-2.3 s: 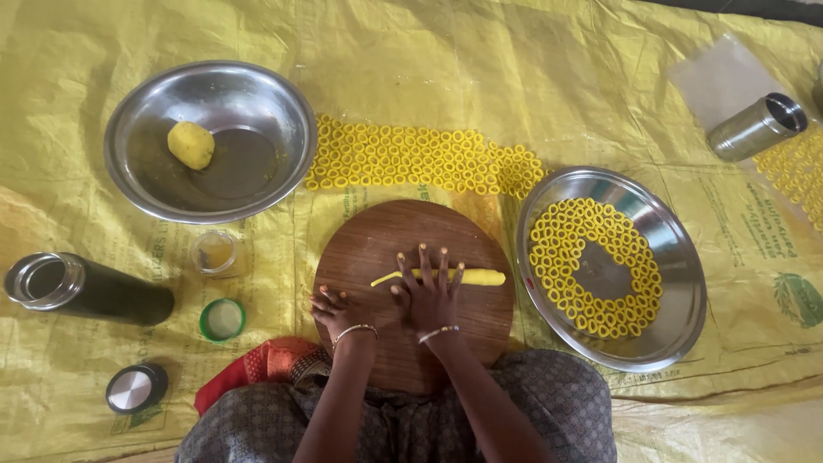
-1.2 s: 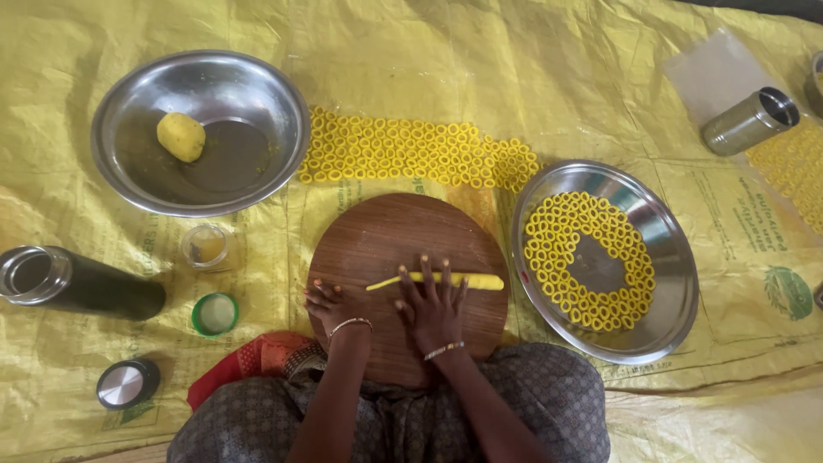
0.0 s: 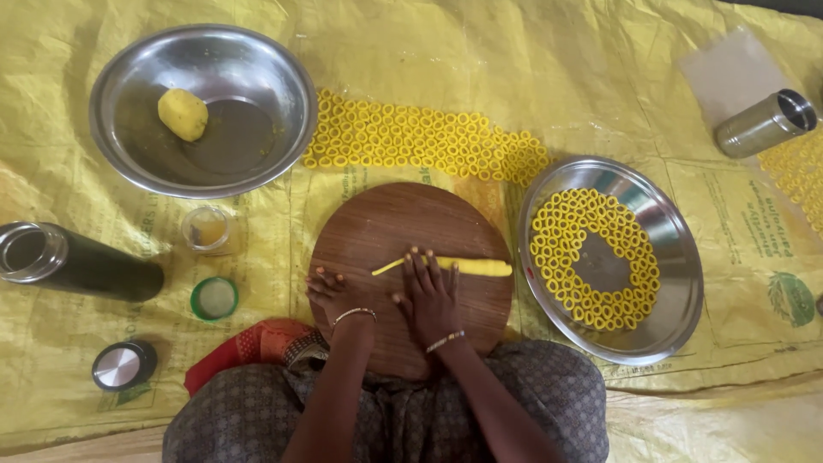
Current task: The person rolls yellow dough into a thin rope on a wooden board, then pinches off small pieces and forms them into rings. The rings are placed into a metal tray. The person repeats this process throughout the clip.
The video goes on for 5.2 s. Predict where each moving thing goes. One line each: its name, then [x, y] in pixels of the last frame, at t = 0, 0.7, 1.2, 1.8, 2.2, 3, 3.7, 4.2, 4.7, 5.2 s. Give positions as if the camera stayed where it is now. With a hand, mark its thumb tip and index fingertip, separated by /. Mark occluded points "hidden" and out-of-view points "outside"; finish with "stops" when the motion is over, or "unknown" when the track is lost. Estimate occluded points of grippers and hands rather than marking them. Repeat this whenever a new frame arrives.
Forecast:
left hand: [363, 320]/[341, 276] [361, 317]/[339, 274] [363, 315]/[340, 274] [362, 320]/[341, 276] [364, 320]/[340, 276] [362, 322]/[341, 276] [368, 315]/[342, 278] [373, 309]/[340, 275] [383, 306]/[342, 277] [373, 316]/[343, 274]
right hand: [395, 297]/[410, 258] [399, 268]/[418, 233] [417, 308]/[431, 272] [399, 300]/[418, 261] [406, 265]/[423, 229] [408, 305]/[425, 268] [391, 305]/[408, 267] [383, 294]/[399, 256] [379, 301]/[389, 261] [382, 308]/[378, 274]

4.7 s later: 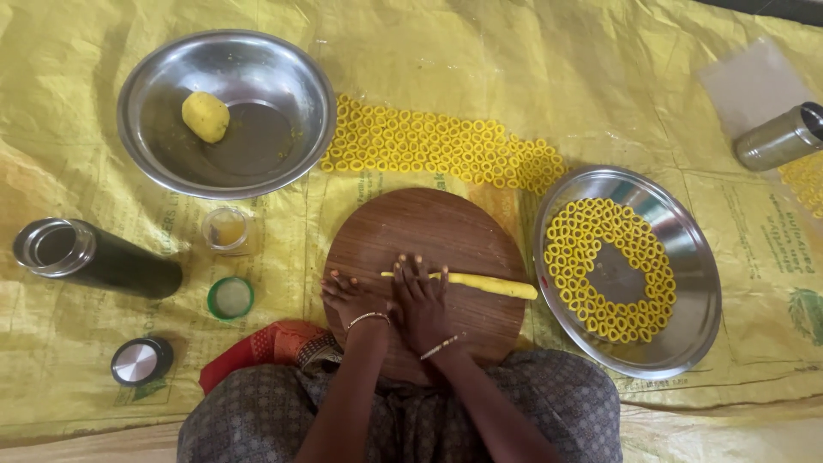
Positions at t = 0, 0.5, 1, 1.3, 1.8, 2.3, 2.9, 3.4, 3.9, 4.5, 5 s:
left hand: [393, 308]/[353, 278] [382, 317]/[353, 275] [375, 322]/[355, 283] [364, 326]/[350, 273] [390, 288]/[387, 273] [397, 279]/[395, 277] [403, 272]/[396, 286] [398, 269]/[396, 275] [404, 273]/[404, 272] [410, 272]/[407, 268] [420, 276]/[413, 271]
right hand: [389, 303]/[400, 263] [392, 310]/[388, 276] [379, 321]/[381, 278] [443, 293]/[429, 267] [453, 286]/[440, 273] [428, 299]/[427, 280] [411, 298]/[409, 287] [422, 287]/[422, 271] [421, 283]/[417, 273] [427, 282]/[424, 272] [434, 285]/[425, 266]

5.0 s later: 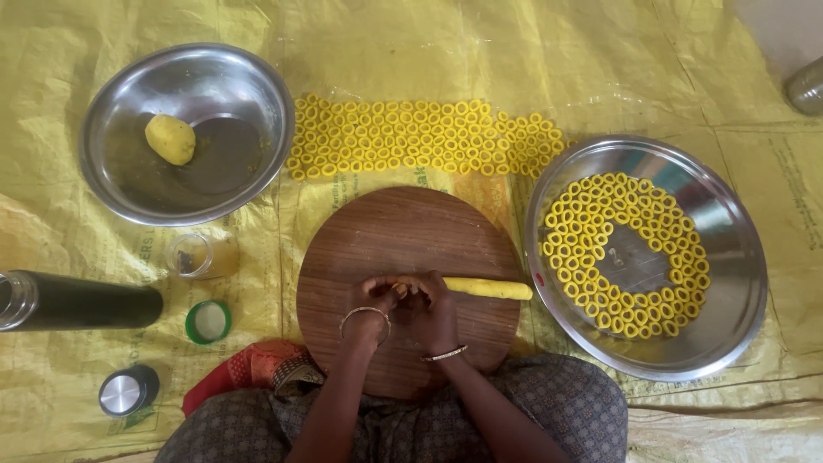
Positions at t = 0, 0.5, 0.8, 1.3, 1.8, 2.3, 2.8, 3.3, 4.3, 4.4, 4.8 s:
small yellow dough ring: hidden hidden hidden [364, 280] [365, 286] [386, 282] [388, 282] [392, 279] stops
left hand: [403, 287]/[399, 282] [393, 287]/[387, 273] [392, 290]/[389, 274] [364, 281]/[362, 268] [363, 279]/[364, 268] [381, 276]/[384, 271] [377, 273]/[384, 276] [376, 273]/[386, 273] [384, 271]/[383, 266] [386, 270]/[386, 269] [392, 271]/[387, 259]
right hand: [415, 297]/[401, 278] [403, 301]/[395, 272] [401, 300]/[394, 277] [393, 293]/[395, 285] [404, 296]/[387, 284] [396, 282]/[393, 274] [403, 278]/[399, 271] stops

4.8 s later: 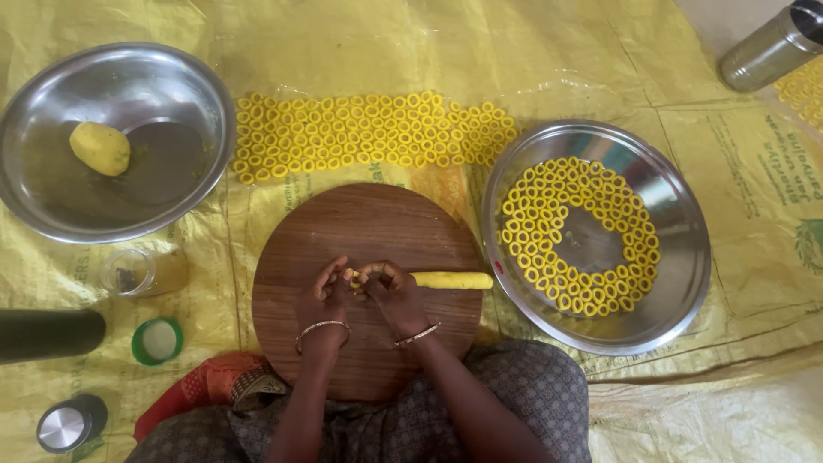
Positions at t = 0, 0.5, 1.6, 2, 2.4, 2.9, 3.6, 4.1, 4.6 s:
small yellow dough ring: [354, 279] hidden [575, 247] stops
left hand: [350, 271]/[344, 258] [354, 321]/[334, 272] [349, 309]/[340, 281] [349, 310]/[337, 273] [350, 310]/[335, 272] [348, 317]/[343, 283] [352, 318]/[340, 275] [354, 321]/[343, 279] [355, 313]/[343, 275]
right hand: [363, 276]/[360, 273] [572, 222]/[574, 217] [587, 249]/[582, 243] [586, 249]/[584, 247] [589, 250]/[587, 241] [589, 249]/[585, 241] [589, 250]/[585, 242] [592, 247]/[585, 237] [591, 249]/[583, 234]

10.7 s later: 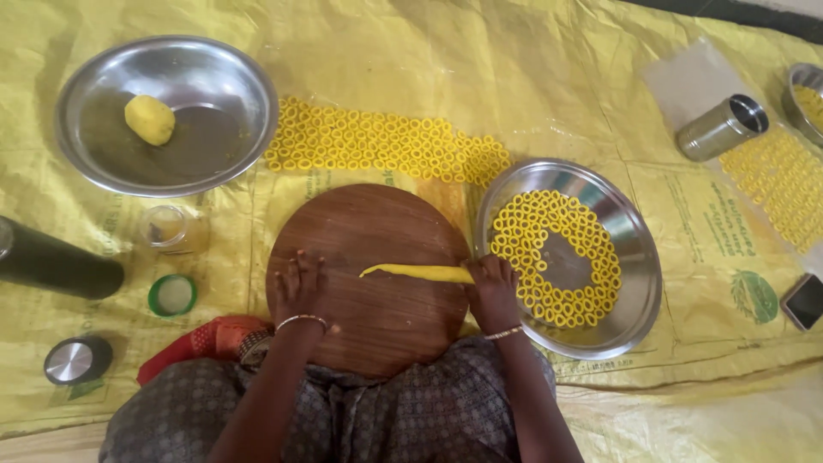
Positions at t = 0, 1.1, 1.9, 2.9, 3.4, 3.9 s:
yellow dough rope: [431, 273] [398, 262] [380, 244] [371, 258] [391, 275] [381, 230]
left hand: [334, 327]/[320, 257] [315, 314]/[307, 267] [316, 318]/[308, 267] [318, 310]/[305, 263] [312, 318]/[306, 265] [315, 322]/[307, 273]
right hand: [463, 285]/[462, 260] [399, 276]/[399, 243] [377, 223]/[389, 194] [363, 270]/[370, 239] [388, 282]/[392, 263] [370, 194]/[382, 163]

